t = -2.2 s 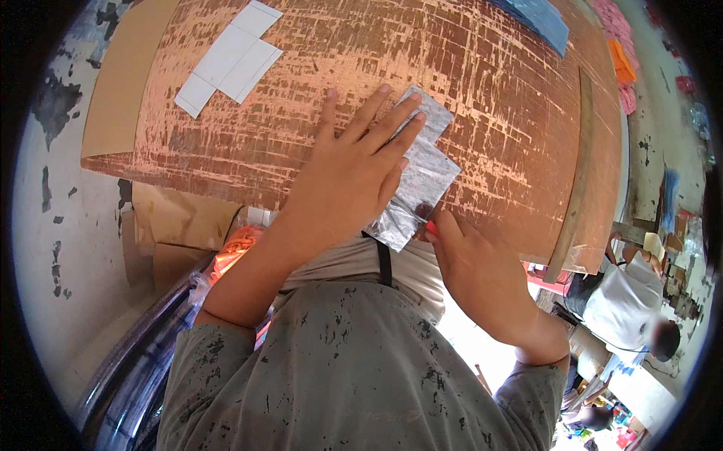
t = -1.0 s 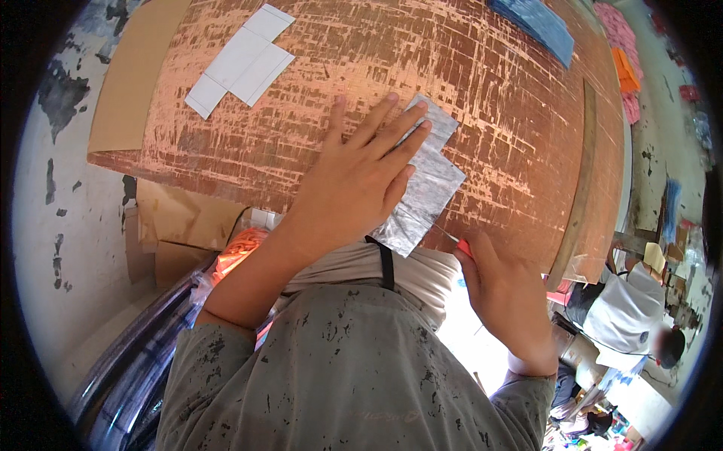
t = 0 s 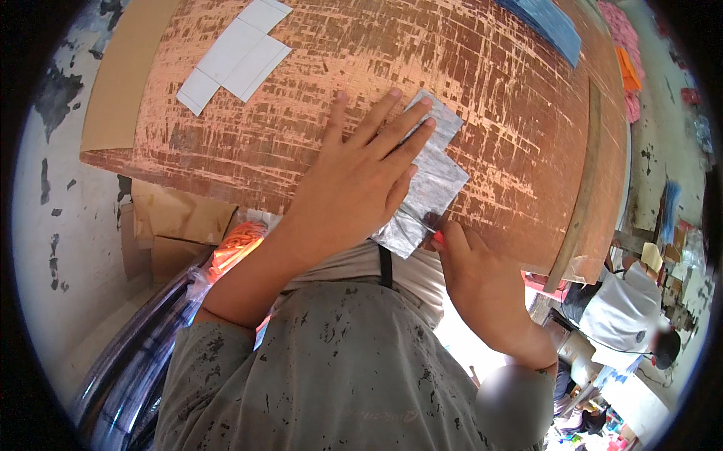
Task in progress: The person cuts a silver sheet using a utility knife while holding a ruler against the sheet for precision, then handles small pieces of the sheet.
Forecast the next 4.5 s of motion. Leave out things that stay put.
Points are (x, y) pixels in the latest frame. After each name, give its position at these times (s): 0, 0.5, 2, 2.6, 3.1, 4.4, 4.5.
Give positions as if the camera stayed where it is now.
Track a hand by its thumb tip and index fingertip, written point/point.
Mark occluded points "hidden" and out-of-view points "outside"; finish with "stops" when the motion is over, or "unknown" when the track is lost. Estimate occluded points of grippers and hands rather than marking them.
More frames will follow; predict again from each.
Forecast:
silver sheet: (410, 175) (408, 176) (397, 178) (376, 186) (376, 188) hidden hidden
red utility knife: (437, 237) (442, 236) (447, 251) (443, 245) (443, 242) (457, 257) (458, 258)
right hand: (446, 250)/(451, 241) (455, 251)/(460, 243) (441, 265)/(451, 255) (439, 258)/(453, 254) (439, 256)/(452, 251) (453, 265)/(468, 268) (453, 265)/(468, 268)

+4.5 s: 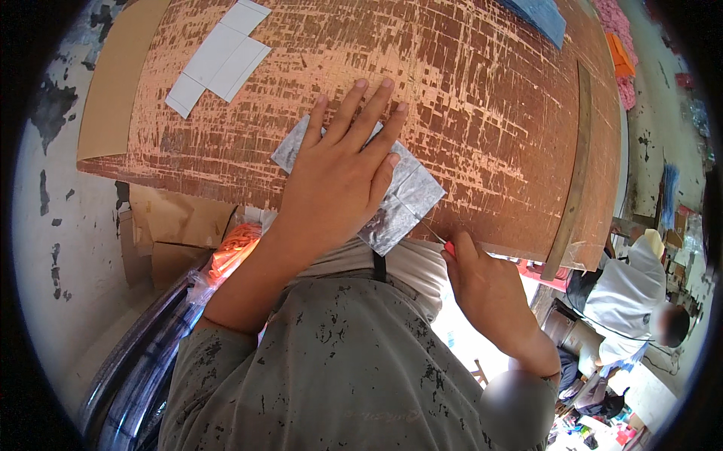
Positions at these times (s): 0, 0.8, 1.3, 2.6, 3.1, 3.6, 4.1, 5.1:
red utility knife: (450, 247) (456, 251) (447, 234) (433, 228) (448, 244) (455, 251) (461, 244) (436, 231)
right hand: (444, 255)/(460, 258) (450, 261)/(464, 258) (442, 244)/(454, 238) (433, 240)/(447, 231) (445, 252)/(461, 252) (449, 259)/(465, 259) (454, 254)/(470, 248) (434, 241)/(447, 235)

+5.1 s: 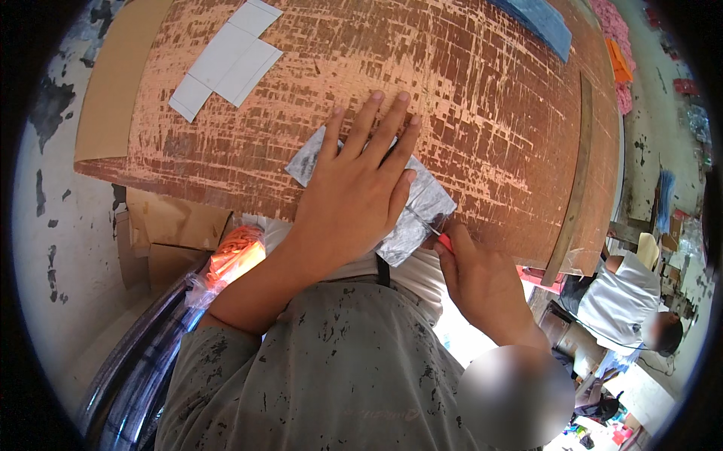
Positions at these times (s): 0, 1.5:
red utility knife: (444, 240) (456, 256)
right hand: (442, 250)/(454, 243) (452, 266)/(467, 265)

